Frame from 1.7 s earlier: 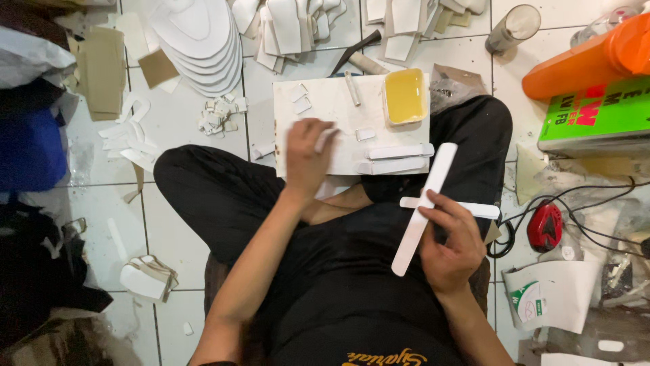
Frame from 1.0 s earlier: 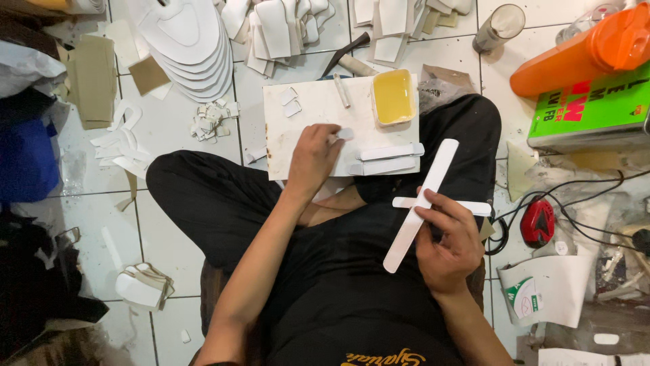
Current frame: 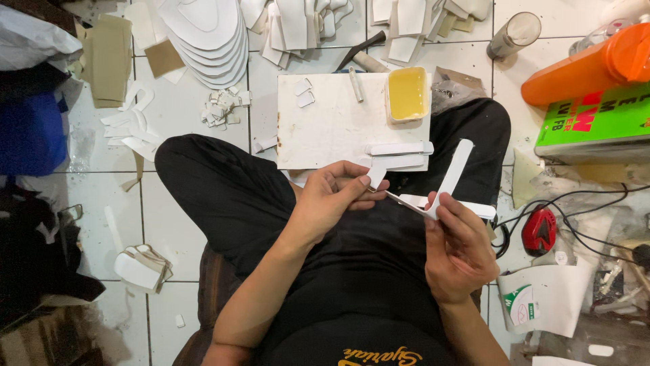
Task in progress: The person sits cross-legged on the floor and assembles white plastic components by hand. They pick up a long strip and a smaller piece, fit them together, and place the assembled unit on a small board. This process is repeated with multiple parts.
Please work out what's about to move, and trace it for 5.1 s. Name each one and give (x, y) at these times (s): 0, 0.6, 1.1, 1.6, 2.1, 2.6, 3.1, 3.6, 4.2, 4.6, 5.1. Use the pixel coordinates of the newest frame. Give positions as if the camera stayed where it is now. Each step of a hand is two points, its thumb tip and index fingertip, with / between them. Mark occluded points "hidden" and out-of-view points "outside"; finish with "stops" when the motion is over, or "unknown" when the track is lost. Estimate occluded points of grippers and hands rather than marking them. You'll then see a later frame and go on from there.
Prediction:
long white rounded strip: (437, 206) (412, 218) (416, 228) (421, 221) (389, 220) (382, 226) (366, 201) (363, 192) (393, 194) (370, 194) (357, 246)
small white tab with metal loop: (377, 175) (381, 168) (385, 159) (389, 167) (389, 171) (393, 177) (412, 184) (412, 180) (379, 175) (354, 172) (351, 211)
left hand: (369, 179)/(374, 174) (377, 169)/(375, 169) (378, 159)/(379, 156) (385, 166)/(388, 167) (388, 172)/(389, 174) (389, 176)/(391, 178) (413, 180)/(412, 181) (410, 177)/(409, 177) (375, 181)/(377, 177) (347, 180)/(348, 175) (345, 215)/(344, 209)
right hand: (429, 218)/(440, 209) (405, 237)/(407, 239) (412, 223)/(415, 226) (421, 215)/(437, 222) (404, 209)/(404, 213) (396, 211)/(399, 210) (388, 201)/(396, 198) (385, 198)/(394, 196) (397, 197)/(420, 177) (363, 217)/(372, 205) (379, 280)/(360, 240)

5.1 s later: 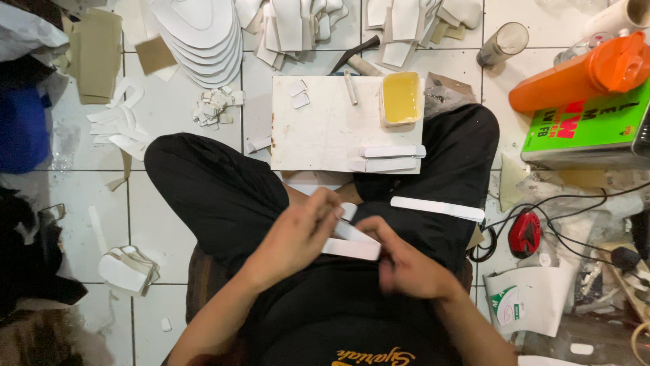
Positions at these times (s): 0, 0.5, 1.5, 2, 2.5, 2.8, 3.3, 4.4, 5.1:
long white rounded strip: (352, 245) (355, 237) (371, 210) (364, 207) (364, 211) (369, 214) (372, 217) (379, 234) (376, 233)
small white tab with metal loop: (347, 210) (350, 195) (356, 186) (348, 172) (348, 187) (346, 191) (327, 202) (326, 228) (326, 229)
left hand: (341, 214)/(340, 208) (341, 199)/(342, 192) (347, 189)/(347, 192) (348, 190)/(344, 190) (343, 189)/(342, 187) (350, 195)/(345, 170) (337, 201)/(340, 195) (350, 235)/(352, 223) (350, 232)/(352, 225)
right hand: (373, 279)/(355, 240) (350, 261)/(349, 236) (372, 224)/(363, 240) (367, 226)/(364, 213) (359, 218)/(368, 210) (368, 224)/(373, 227) (377, 226)/(379, 223) (399, 246)/(409, 240) (402, 239)/(418, 234)

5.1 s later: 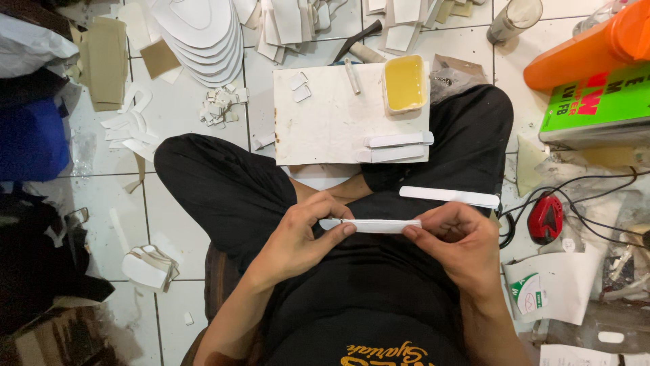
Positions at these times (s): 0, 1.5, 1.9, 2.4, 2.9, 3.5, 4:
long white rounded strip: (381, 226) (373, 204) (369, 195) (357, 190) (369, 176) (361, 208) (396, 142)
small white tab with metal loop: (329, 224) (340, 177) (327, 172) (321, 169) (329, 172) (385, 200) (428, 138)
left hand: (352, 227)/(355, 219) (354, 200)/(370, 196) (351, 185)/(351, 178) (328, 169)/(329, 172) (333, 171)/(335, 170) (365, 215)/(377, 213) (376, 144)/(379, 142)
right hand: (409, 231)/(425, 226) (387, 228)/(376, 213) (375, 214)/(381, 200) (371, 205)/(370, 210) (390, 178)/(388, 175) (376, 217)/(391, 171) (424, 144)/(427, 134)

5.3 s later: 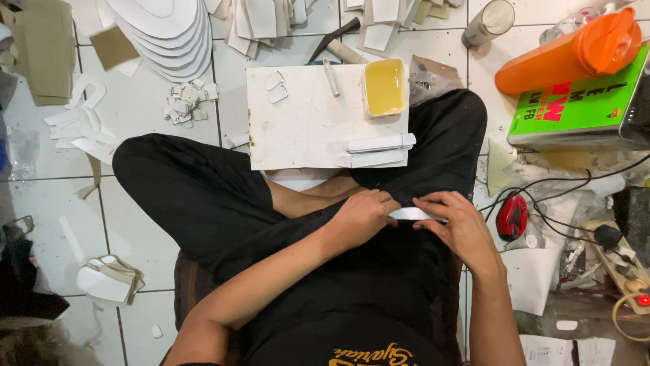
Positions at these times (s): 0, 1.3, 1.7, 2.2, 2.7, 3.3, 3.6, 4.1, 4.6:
long white rounded strip: (411, 213) (394, 194) (369, 223) (357, 196) (337, 213) (351, 209) (335, 217) (345, 203) (349, 203)
small white tab with metal loop: (273, 80) (213, 63) (338, 211) (353, 217) (395, 207) (393, 219) (371, 237) (383, 243) (400, 229)
left hand: (400, 224)/(391, 211) (226, 55)/(219, 58) (339, 220)/(343, 215) (355, 205)/(362, 208) (341, 215)/(344, 194) (336, 199)/(342, 177) (359, 223)/(355, 184) (327, 196)/(344, 181) (317, 208)/(335, 201)
right hand: (415, 225)/(413, 206) (409, 217)/(400, 209) (386, 215)/(371, 208) (354, 225)/(361, 196) (388, 211)/(393, 201) (384, 228)/(386, 221) (366, 240)/(366, 235) (376, 245)/(372, 238) (394, 236)/(392, 235)

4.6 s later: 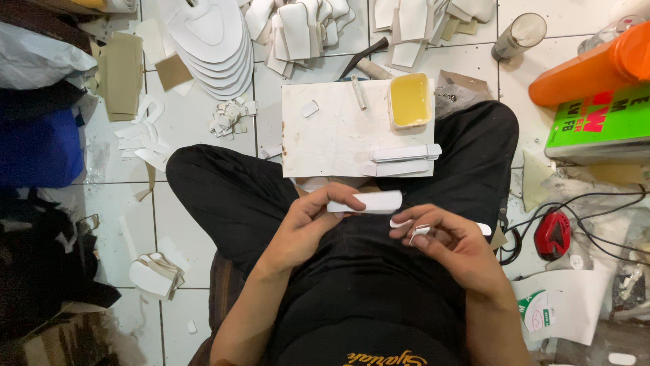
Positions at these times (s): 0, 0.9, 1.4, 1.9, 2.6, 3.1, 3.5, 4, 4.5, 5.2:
long white rounded strip: (368, 202) (359, 202) (383, 191) (379, 188) (349, 216) (317, 186) (274, 182) (284, 189) (317, 201) (346, 217)
small white tab with metal loop: (419, 232) (420, 214) (378, 230) (381, 207) (376, 222) (374, 210) (366, 206) (325, 166) (318, 155) (318, 155)
left hand: (341, 209)/(357, 203) (347, 210)/(355, 187) (356, 199)/(371, 177) (360, 205)/(370, 179) (350, 226)/(366, 214) (322, 188)/(326, 176) (280, 187)/(280, 171) (291, 197)/(288, 179) (325, 210)/(322, 191) (335, 223)/(352, 214)
right hand: (414, 239)/(411, 238) (423, 219)/(427, 205) (379, 236)/(381, 212) (393, 207)/(396, 204) (374, 215)/(373, 203) (377, 206)/(381, 195) (372, 207)/(372, 194) (324, 164)/(325, 156) (339, 183)/(335, 164) (357, 225)/(357, 207)

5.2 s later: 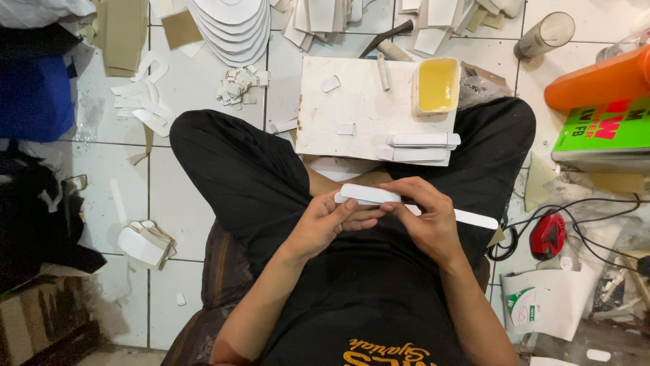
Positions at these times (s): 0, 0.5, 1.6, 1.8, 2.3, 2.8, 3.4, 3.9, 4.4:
long white rounded strip: (370, 194) (378, 200) (372, 194) (375, 195) (378, 198) (401, 174) (410, 177) (411, 195) (411, 201)
small white tab with metal loop: (346, 129) (346, 129) (346, 129) (346, 129) (346, 129) (346, 129) (346, 148) (361, 187) (370, 194)
left hand: (359, 199)/(374, 193) (370, 208)/(381, 200) (368, 197)/(375, 186) (367, 200)/(377, 190) (368, 195)/(374, 191) (356, 154)/(346, 122) (350, 161)/(346, 143) (363, 197)/(366, 175) (370, 202)/(378, 182)
right hand: (380, 204)/(382, 185) (374, 200)/(375, 189) (379, 195)/(373, 187) (379, 196)/(376, 186) (374, 199)/(374, 189) (405, 182)/(412, 162) (417, 186)/(421, 169) (414, 203)/(420, 184) (412, 206)/(419, 187)

